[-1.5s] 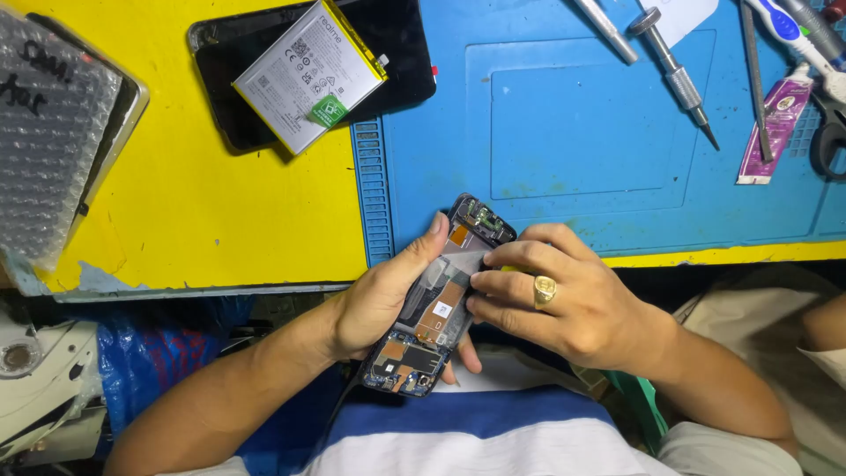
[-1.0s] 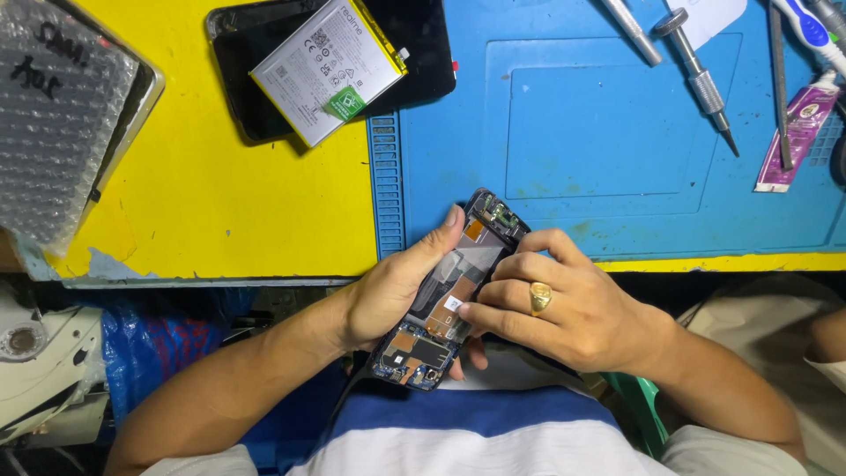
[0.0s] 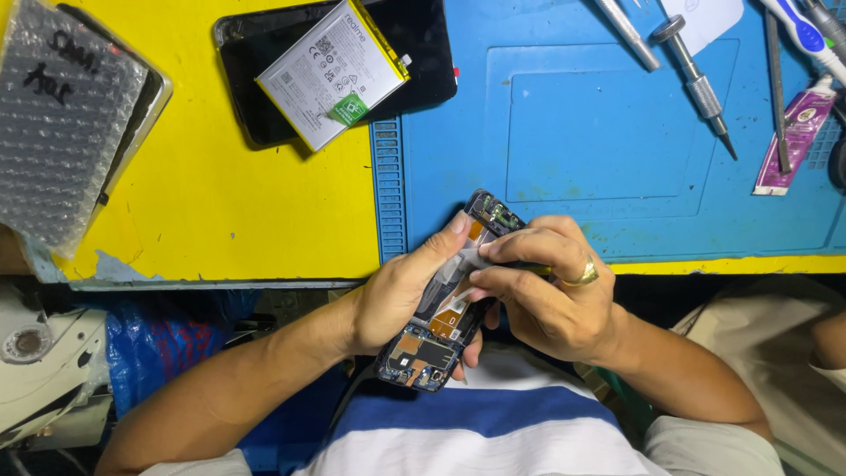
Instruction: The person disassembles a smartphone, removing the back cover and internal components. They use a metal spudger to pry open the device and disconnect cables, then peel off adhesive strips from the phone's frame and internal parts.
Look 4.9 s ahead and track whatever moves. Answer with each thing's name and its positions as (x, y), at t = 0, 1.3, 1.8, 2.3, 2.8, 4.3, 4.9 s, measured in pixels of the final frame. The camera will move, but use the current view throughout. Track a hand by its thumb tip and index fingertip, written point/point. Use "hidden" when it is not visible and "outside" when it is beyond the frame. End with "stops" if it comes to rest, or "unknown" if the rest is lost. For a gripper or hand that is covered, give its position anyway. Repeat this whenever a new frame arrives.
left hand: (463, 216)/(490, 321) (466, 219)/(499, 322) (466, 224)/(493, 338) (465, 218)/(493, 336) (442, 194)/(525, 292) (508, 306)/(453, 247) (504, 314)/(467, 250)
right hand: (480, 282)/(480, 273) (511, 292)/(493, 275) (527, 287)/(510, 275) (516, 279)/(515, 266) (537, 289)/(521, 269) (515, 277)/(519, 272) (529, 251)/(524, 248)

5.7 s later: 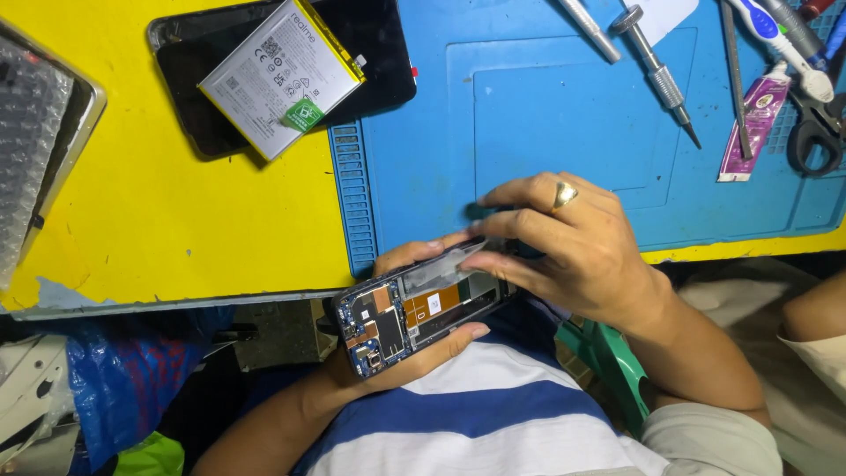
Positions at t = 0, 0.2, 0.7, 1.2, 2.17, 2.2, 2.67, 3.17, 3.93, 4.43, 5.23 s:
opened smartphone with cracked screen: (426, 304) (422, 307) (429, 284) (426, 292) (412, 295) (406, 296) (405, 298) (372, 256) (417, 224) (422, 213) (435, 202)
perforated metal tweezers: outside outside outside outside outside outside outside outside outside (593, 142) (599, 360)
left hand: (483, 335)/(434, 245) (490, 333)/(432, 247) (432, 253)/(431, 211) (437, 299)/(405, 271) (475, 313)/(389, 269) (471, 314)/(388, 267) (465, 326)/(386, 262) (318, 264)/(426, 167) (326, 216)/(466, 192) (420, 254)/(472, 192) (391, 233)/(419, 228)
right hand: (464, 267)/(481, 229) (481, 252)/(490, 207) (413, 348)/(425, 320) (443, 315)/(445, 315) (554, 264)/(544, 268) (553, 271)/(543, 275) (522, 269)/(531, 251) (490, 335)/(483, 315) (695, 26)/(698, 12) unknown

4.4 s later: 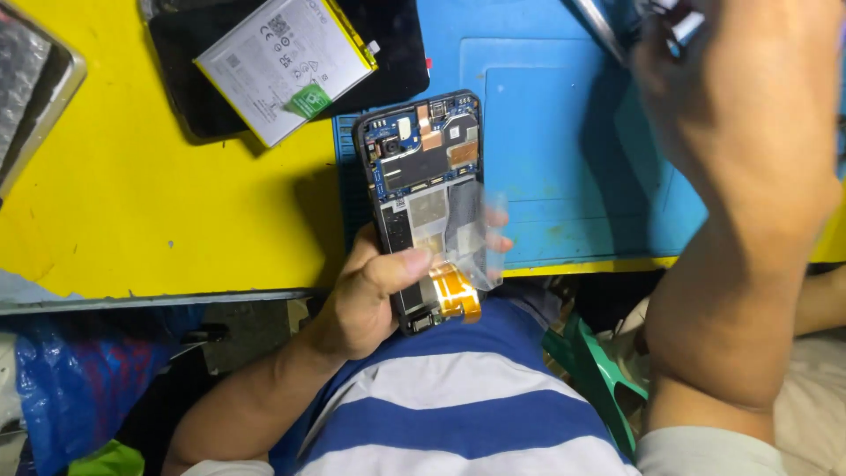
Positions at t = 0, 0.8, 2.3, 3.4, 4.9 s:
opened smartphone with cracked screen: (426, 212) (436, 202) (436, 194) (424, 198) (416, 196)
perforated metal tweezers: (614, 150) (604, 367) (568, 355) (540, 409) (552, 342)
left hand: (424, 254)/(476, 192) (390, 232)/(416, 228) (398, 201)/(423, 241) (375, 216)/(424, 190) (477, 284)/(466, 190)

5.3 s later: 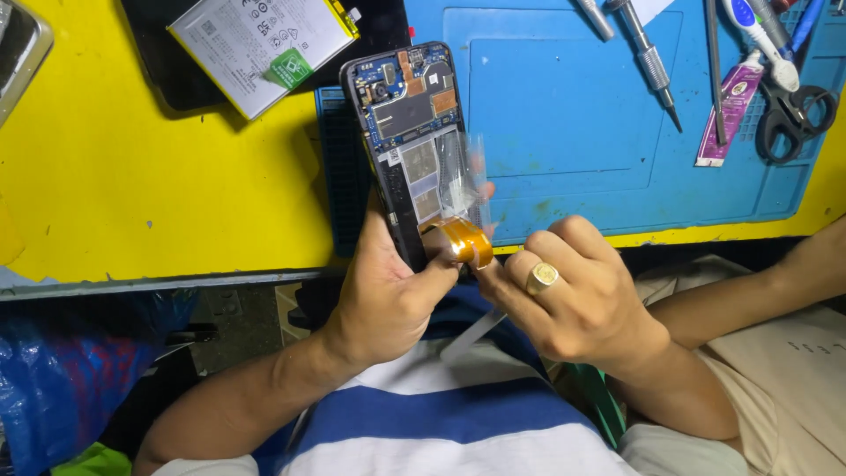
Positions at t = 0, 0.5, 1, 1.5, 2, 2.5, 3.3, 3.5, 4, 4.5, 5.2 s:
opened smartphone with cracked screen: (415, 156) (418, 156) (403, 156) (409, 158) (406, 153) (407, 163) (549, 241) (575, 230) (578, 165) (560, 141) (444, 60)
perforated metal tweezers: (484, 327) (470, 315) (477, 303) (479, 295) (482, 294) (550, 271) (624, 214) (639, 189) (666, 152) (772, 202) (670, 240)
left hand: (472, 251)/(446, 163) (459, 249)/(443, 168) (455, 250)/(438, 163) (459, 253)/(446, 158) (456, 252)/(435, 148) (449, 237)/(428, 133) (545, 315)/(626, 183) (581, 302)/(659, 170) (573, 262)/(609, 98) (568, 89)/(616, 49) outside
right hand: (482, 264)/(489, 264) (470, 260)/(489, 268) (473, 253)/(489, 253) (482, 239)/(485, 232) (493, 237)/(484, 228) (515, 232)/(524, 227) (596, 222)/(562, 223) (621, 195)/(605, 224) (745, 133)/(642, 141) (721, 161)/(796, 139) (588, 233)/(652, 213)

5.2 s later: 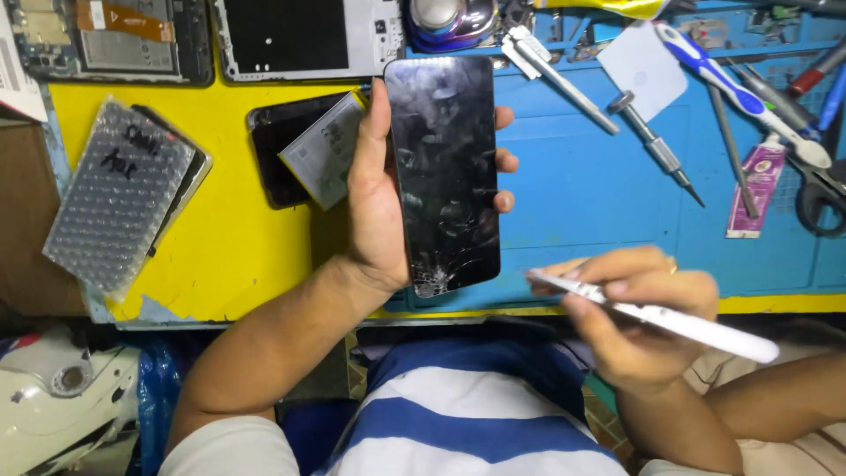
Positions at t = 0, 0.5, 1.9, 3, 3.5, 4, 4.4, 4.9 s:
opened smartphone with cracked screen: (444, 176) (414, 181) (430, 230) (428, 203) (432, 203) (437, 203) (442, 189) (411, 184)
perforated metal tweezers: (650, 312) (583, 355) (715, 106) (680, 137) stops
metal spudger: hidden hidden hidden hidden hidden outside (580, 238) (565, 348)
left hand: (376, 90)/(490, 97) (332, 132)/(455, 109) (353, 207)/(443, 160) (390, 161)/(452, 156) unknown
right hand: (573, 302)/(621, 290) (519, 335)/(543, 321) (723, 149)/(742, 135) outside outside outside (604, 235)/(603, 230) (490, 342)/(499, 331)

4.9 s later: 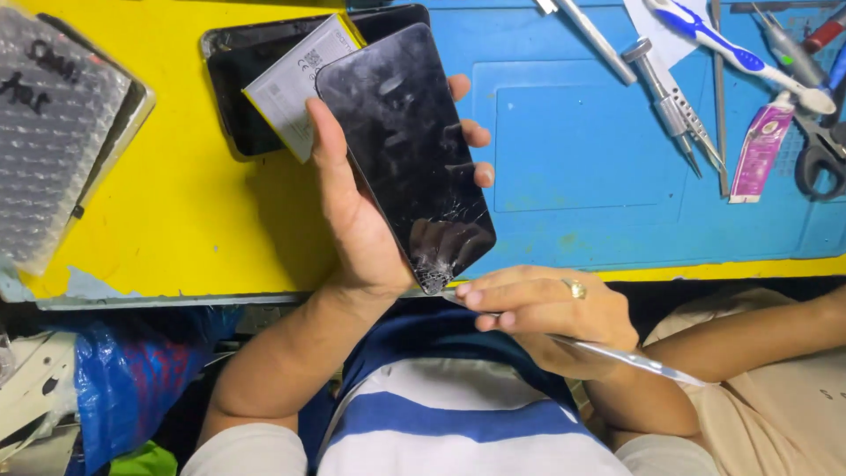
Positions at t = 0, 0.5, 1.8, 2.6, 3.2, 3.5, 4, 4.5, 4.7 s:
opened smartphone with cracked screen: (404, 156) (409, 159) (405, 149) (426, 141) (481, 150) (597, 158) (564, 178) (465, 214) (469, 217)
metal spudger: (575, 342) (562, 336) (510, 361) (544, 327) (563, 320) (744, 348) (652, 360) (530, 368) (515, 360)
left hand: (314, 107)/(448, 83) (318, 124)/(460, 91) (277, 107)/(398, 45) (296, 161)/(421, 39) (447, 176)/(473, 36) (483, 180)/(432, 32) (589, 229)/(618, 239) (505, 269)/(450, 288) (508, 278)/(445, 297)
right hand: (490, 336)/(502, 324) (479, 330)/(490, 321) (473, 304)/(446, 316) (488, 284)/(536, 262) (563, 249)/(555, 208) (674, 241)/(689, 240) (629, 296)/(611, 235) (524, 391)/(547, 324) (510, 394)/(514, 379)

